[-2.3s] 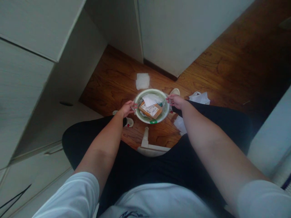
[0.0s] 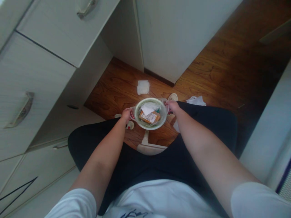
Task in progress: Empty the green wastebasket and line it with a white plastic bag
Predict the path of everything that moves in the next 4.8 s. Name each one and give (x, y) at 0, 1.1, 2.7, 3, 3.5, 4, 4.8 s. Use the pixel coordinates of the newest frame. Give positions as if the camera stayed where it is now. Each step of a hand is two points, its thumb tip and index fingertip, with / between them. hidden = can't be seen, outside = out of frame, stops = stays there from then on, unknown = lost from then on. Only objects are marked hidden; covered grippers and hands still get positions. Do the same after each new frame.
clear plastic bag of trash: (150, 114) (150, 120) (146, 102) (143, 97) (141, 94) (143, 98) (142, 95)
right hand: (165, 103)/(166, 103) (170, 108)/(172, 109) (139, 94)/(142, 90) (139, 77)/(142, 86) (140, 78)/(143, 88) (139, 89)/(142, 88) (139, 84)/(145, 85)

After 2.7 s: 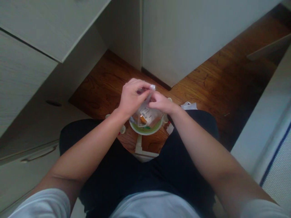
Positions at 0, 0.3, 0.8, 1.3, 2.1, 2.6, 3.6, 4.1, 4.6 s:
clear plastic bag of trash: (146, 113) (144, 106) (142, 104) (143, 107) (142, 104) (143, 95) (137, 90) (139, 100) (124, 97)
left hand: (149, 91)/(150, 90) (146, 89)/(139, 81) (140, 92)/(134, 87) (140, 95)/(140, 95) (142, 87)/(139, 90) (128, 90)/(124, 95) (137, 88)/(134, 91) (140, 82)/(139, 83) (122, 83)/(121, 85)
right hand: (139, 103)/(143, 97) (142, 84)/(142, 93) (143, 85)/(144, 95) (140, 98)/(143, 96) (140, 91)/(146, 92) (154, 85)/(158, 88) (143, 84)/(147, 88) (132, 84)/(132, 84) (130, 94)/(127, 83)

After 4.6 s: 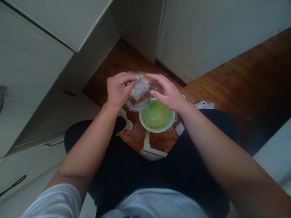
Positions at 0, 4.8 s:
clear plastic bag of trash: (139, 93) (128, 92)
green wastebasket: (157, 114) (156, 103)
left hand: (138, 78)/(137, 80) (141, 100)/(141, 97)
right hand: (148, 91)/(144, 78) (148, 102)/(148, 103)

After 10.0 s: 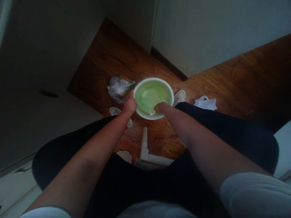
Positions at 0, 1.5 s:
green wastebasket: (153, 98) (152, 105)
white paper tissue: (152, 111) (159, 107)
left hand: (137, 98)/(133, 89) (138, 105)/(131, 96)
right hand: (156, 113)/(156, 111) (160, 99)/(156, 101)

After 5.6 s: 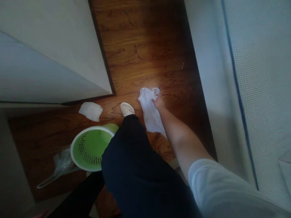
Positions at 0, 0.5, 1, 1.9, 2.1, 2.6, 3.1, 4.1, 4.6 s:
white plastic bag with red print: (150, 109) (147, 107) (141, 96) hidden hidden hidden hidden hidden hidden
right hand: (152, 100)/(156, 95) (150, 104)/(151, 102) (145, 98)/(142, 95) unknown

